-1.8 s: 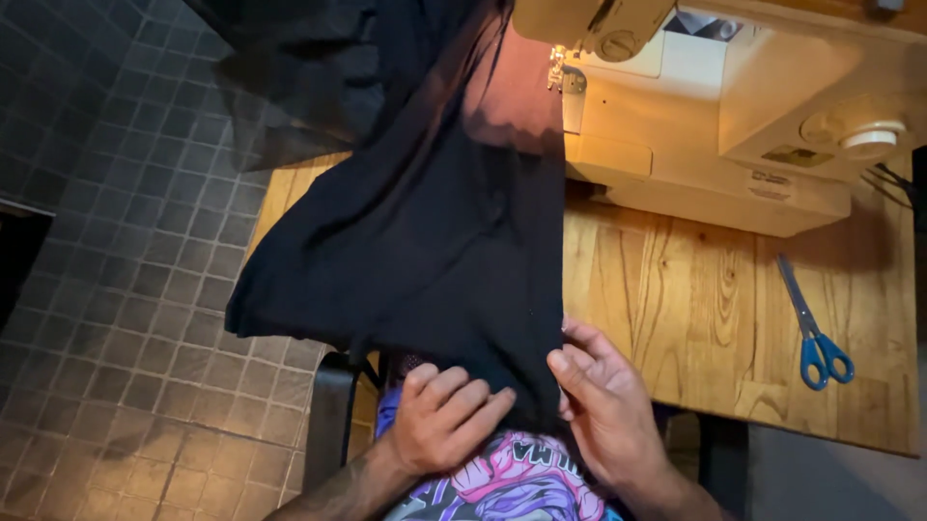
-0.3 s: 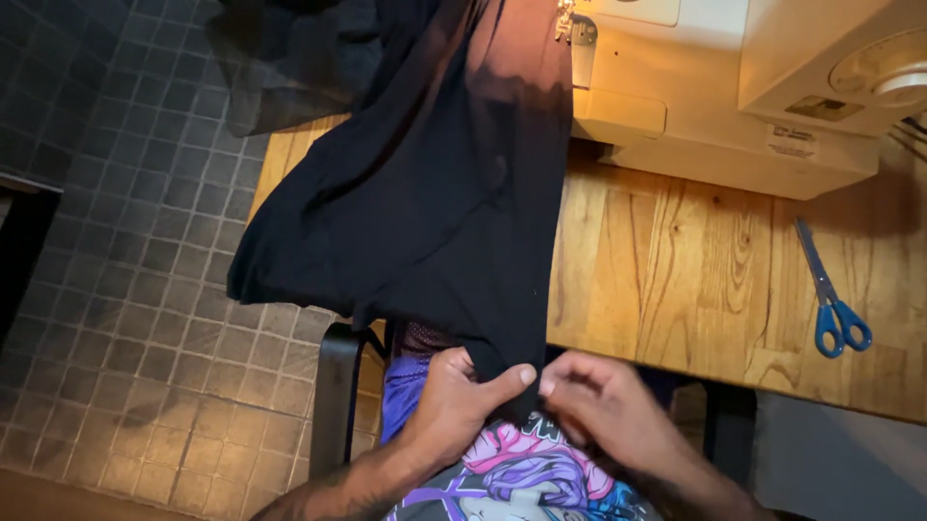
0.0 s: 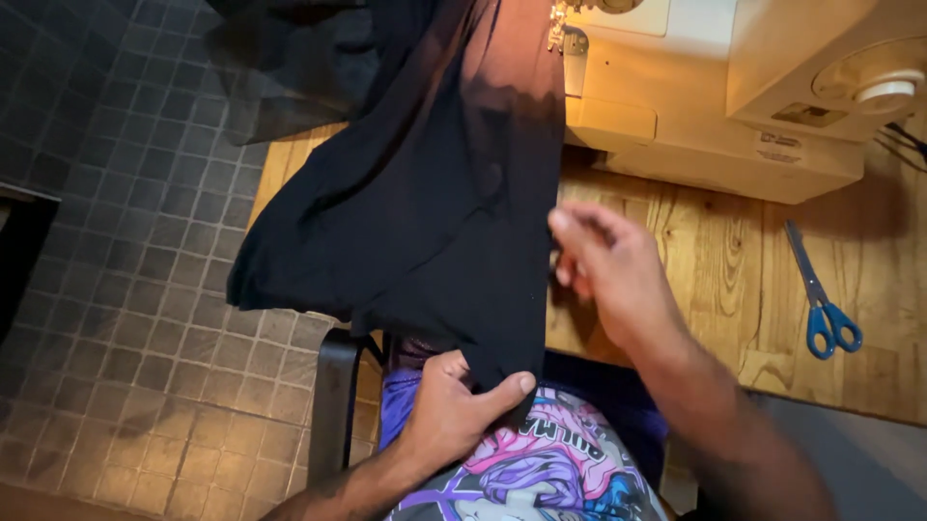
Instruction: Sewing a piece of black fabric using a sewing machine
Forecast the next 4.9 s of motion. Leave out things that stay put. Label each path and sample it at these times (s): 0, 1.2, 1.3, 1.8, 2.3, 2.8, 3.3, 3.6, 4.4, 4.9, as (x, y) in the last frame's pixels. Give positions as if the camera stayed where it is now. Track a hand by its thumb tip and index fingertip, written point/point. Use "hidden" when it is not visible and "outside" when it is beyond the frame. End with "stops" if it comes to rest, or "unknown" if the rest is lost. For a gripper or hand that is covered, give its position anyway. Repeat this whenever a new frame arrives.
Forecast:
black fabric: (435, 181) (429, 166) (428, 165) (390, 165) (375, 159) (455, 185) (396, 146) (395, 141) (445, 161) (437, 165)
left hand: (530, 378)/(491, 401) (472, 378)/(449, 409) (458, 404)/(430, 415) (572, 142)/(542, 119) (528, 113)/(519, 114) (478, 95)/(474, 99) (529, 132)/(531, 147) (557, 154)/(551, 150) (501, 44)/outside (503, 41)/(554, 1)
right hand: (556, 219)/(548, 219) (535, 169)/(547, 163) (538, 166)/(556, 163) (519, 188)/(525, 188) (515, 194)/(522, 178) (582, 105)/(583, 100) (541, 113)/(544, 80) (553, 119)/(542, 96) (547, 104)/(543, 104) (544, 106)/(540, 104)

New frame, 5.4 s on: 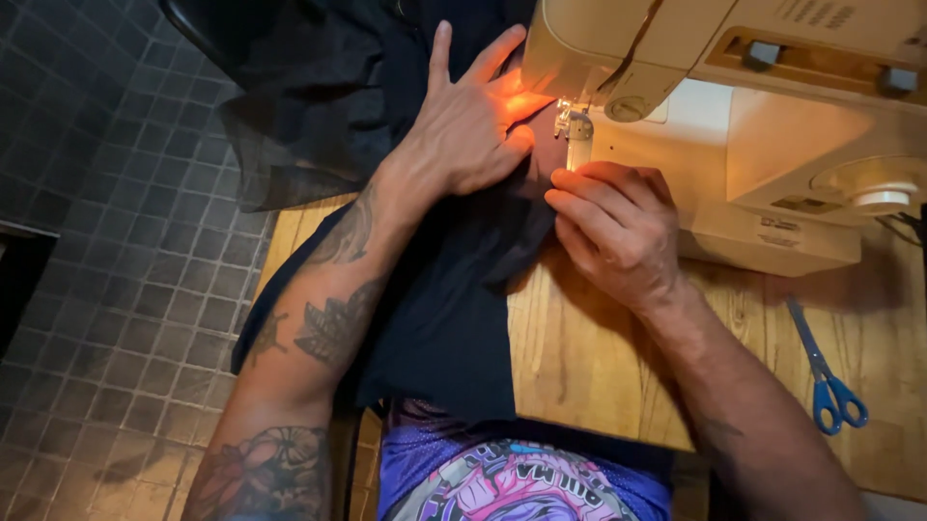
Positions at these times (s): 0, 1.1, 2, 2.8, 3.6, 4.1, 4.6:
black fabric: (449, 246) (449, 248) (456, 230) (420, 210) (440, 236) stops
left hand: (521, 128)/(561, 92) (524, 128)/(559, 107) (525, 113)/(568, 71) (505, 273)/(492, 267) (467, 399)/(455, 380) (540, 439)/(520, 443) (506, 349)/(542, 340)
right hand: (556, 200)/(553, 196) (549, 196)/(551, 185) (548, 210)/(560, 179) (543, 208)/(550, 177) (574, 208)/(570, 205) (532, 315)/(557, 330) (557, 388)/(570, 383)

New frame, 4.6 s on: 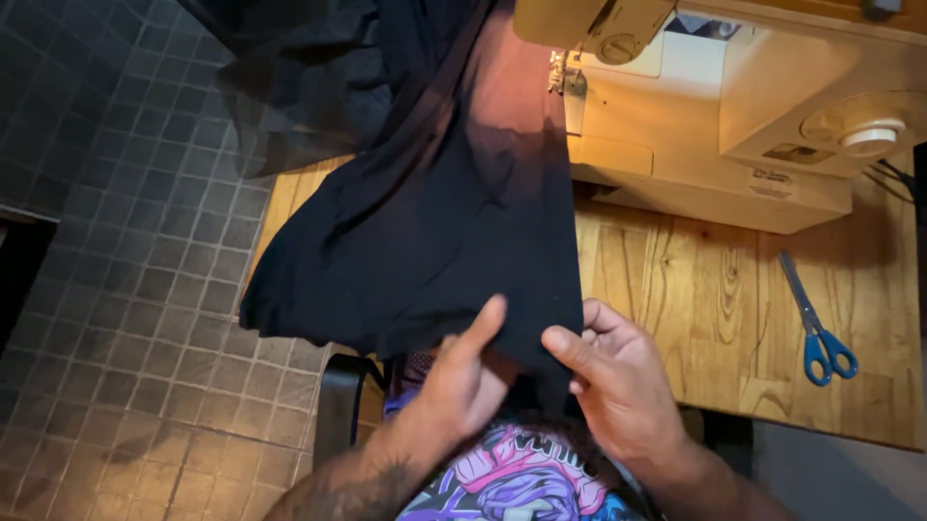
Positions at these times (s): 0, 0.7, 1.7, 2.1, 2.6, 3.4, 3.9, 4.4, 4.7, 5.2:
black fabric: (435, 195) (434, 194) (435, 195) (437, 193) (430, 191) (431, 182) (449, 205) (450, 197) (463, 192) (451, 189)
left hand: (498, 302)/(535, 298) (468, 288)/(468, 278) (524, 309)/(536, 317) (528, 307)/(496, 338) (517, 306)/(478, 326) (455, 395)/(412, 403) (526, 91)/(546, 52) (507, 86)/(549, 56) (519, 89)/(550, 54) (521, 73)/(551, 26)
right hand: (548, 337)/(561, 333) (522, 352)/(531, 332) (523, 379)/(530, 414) (554, 312)/(547, 322) (538, 180)/(554, 187) (541, 188)/(567, 198) (546, 190)/(560, 192) (547, 190)/(557, 195) (551, 185)/(561, 194) (548, 173)/(552, 181)

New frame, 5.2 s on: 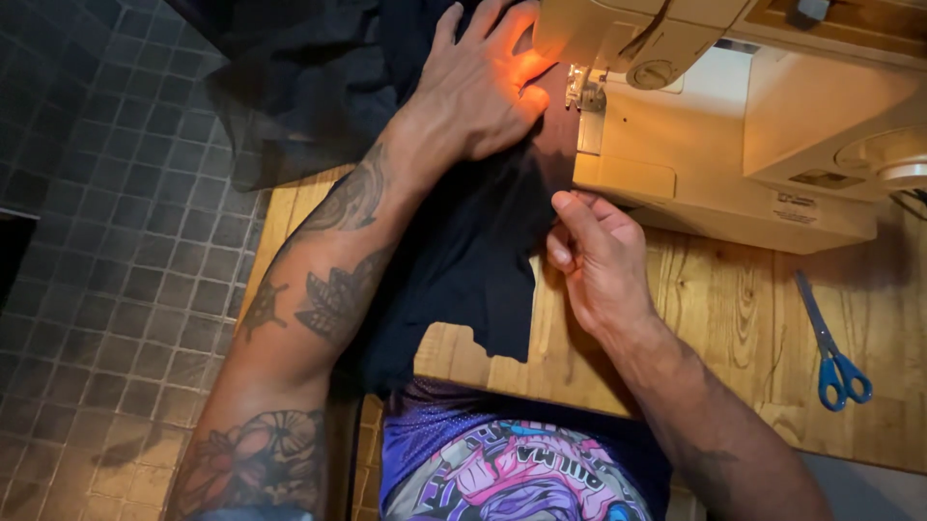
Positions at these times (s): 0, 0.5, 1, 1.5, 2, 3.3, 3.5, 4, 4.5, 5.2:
black fabric: (456, 210) (460, 205) (464, 217) (462, 209) (464, 210) (469, 191) (465, 205) (464, 213) (437, 198) (454, 211)
left hand: (532, 89)/(565, 38) (531, 79)/(555, 37) (534, 104)/(573, 66) (529, 89)/(576, 42) (543, 76)/(572, 42) (554, 63)/(574, 34) (539, 80)/(567, 40) (557, 121)/(575, 53) (560, 327)/(535, 296) (531, 382)/(533, 372)
right hand: (561, 196)/(564, 203) (558, 202)/(567, 197) (561, 205)/(571, 198) (567, 194)/(572, 205) (576, 191)/(588, 214) (575, 185)/(581, 211) (583, 189)/(589, 213) (591, 196)/(592, 213) (571, 209)/(581, 199) (551, 330)/(559, 332)

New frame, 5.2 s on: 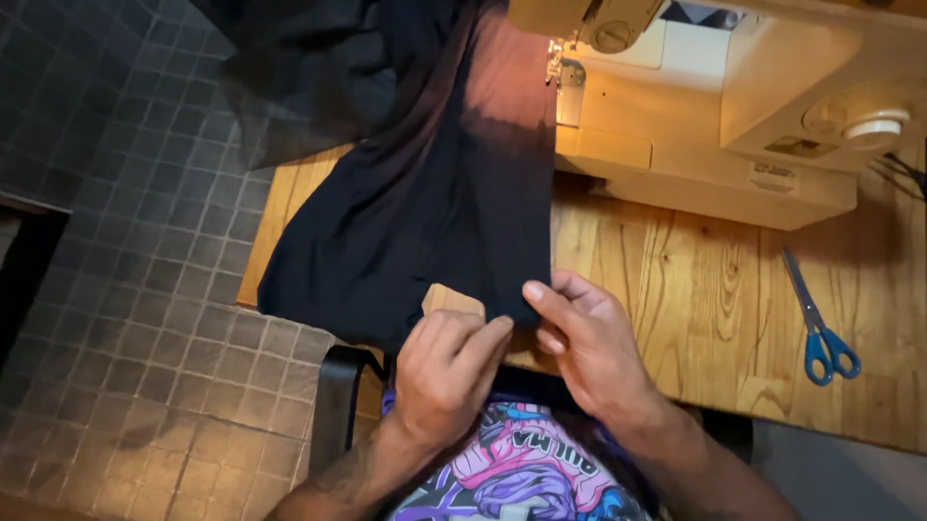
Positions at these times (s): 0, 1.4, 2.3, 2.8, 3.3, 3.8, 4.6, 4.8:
black fabric: (435, 174) (425, 178) (421, 171) (399, 168) (464, 196) (458, 184) (451, 175) (452, 176)
left hand: (504, 334)/(506, 324) (524, 292)/(536, 309) (499, 310)/(460, 313) (559, 136)/(559, 109) (553, 98)/(564, 31) (549, 94)/(562, 50) (534, 63)/(561, 48) (547, 70)/(561, 50)
right hand: (528, 291)/(537, 294) (521, 354)/(531, 341) (537, 198)/(544, 193) (542, 195)/(549, 204) (541, 192)/(545, 195) (557, 179)/(565, 192) (524, 183)/(565, 111) (526, 182)/(561, 103)

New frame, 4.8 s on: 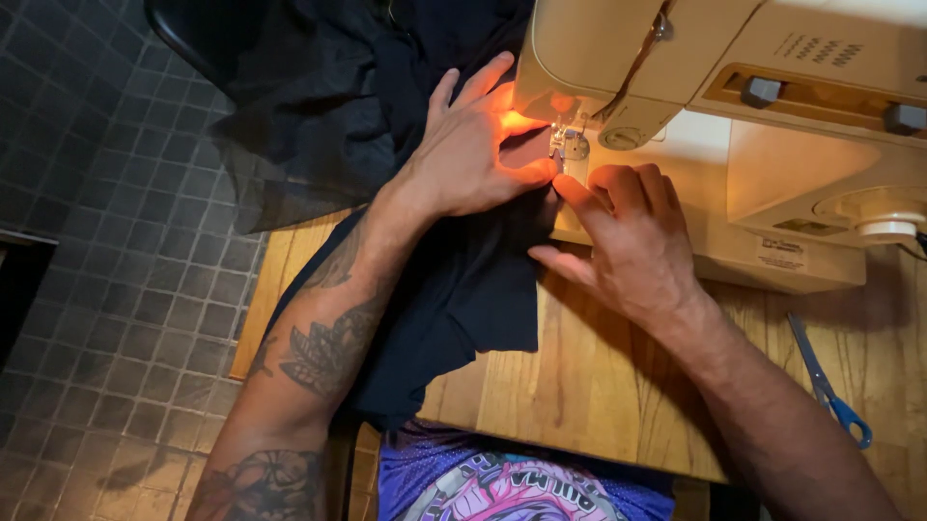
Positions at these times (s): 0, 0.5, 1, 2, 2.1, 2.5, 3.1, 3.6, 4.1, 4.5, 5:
black fabric: (456, 253) (459, 252) (452, 245) (453, 241) (454, 238) (451, 230) (449, 227) (443, 249) (448, 234) (448, 228) (441, 266)
left hand: (555, 153)/(567, 127) (521, 151)/(571, 119) (505, 140)/(555, 117) (513, 119)/(552, 106) (519, 117)/(559, 99) (521, 113)/(559, 85) (525, 111)/(557, 83) (515, 146)/(551, 124) (518, 135)/(555, 88) (521, 124)/(554, 71) (515, 147)/(530, 98)
right hand: (531, 255)/(569, 183) (519, 257)/(567, 175) (514, 261)/(569, 175) (507, 259)/(565, 174) (506, 263)/(556, 187) (507, 261)/(563, 172) (507, 264)/(561, 181) (508, 265)/(562, 191) (507, 265)/(560, 172) (509, 262)/(559, 187) (517, 253)/(576, 196)

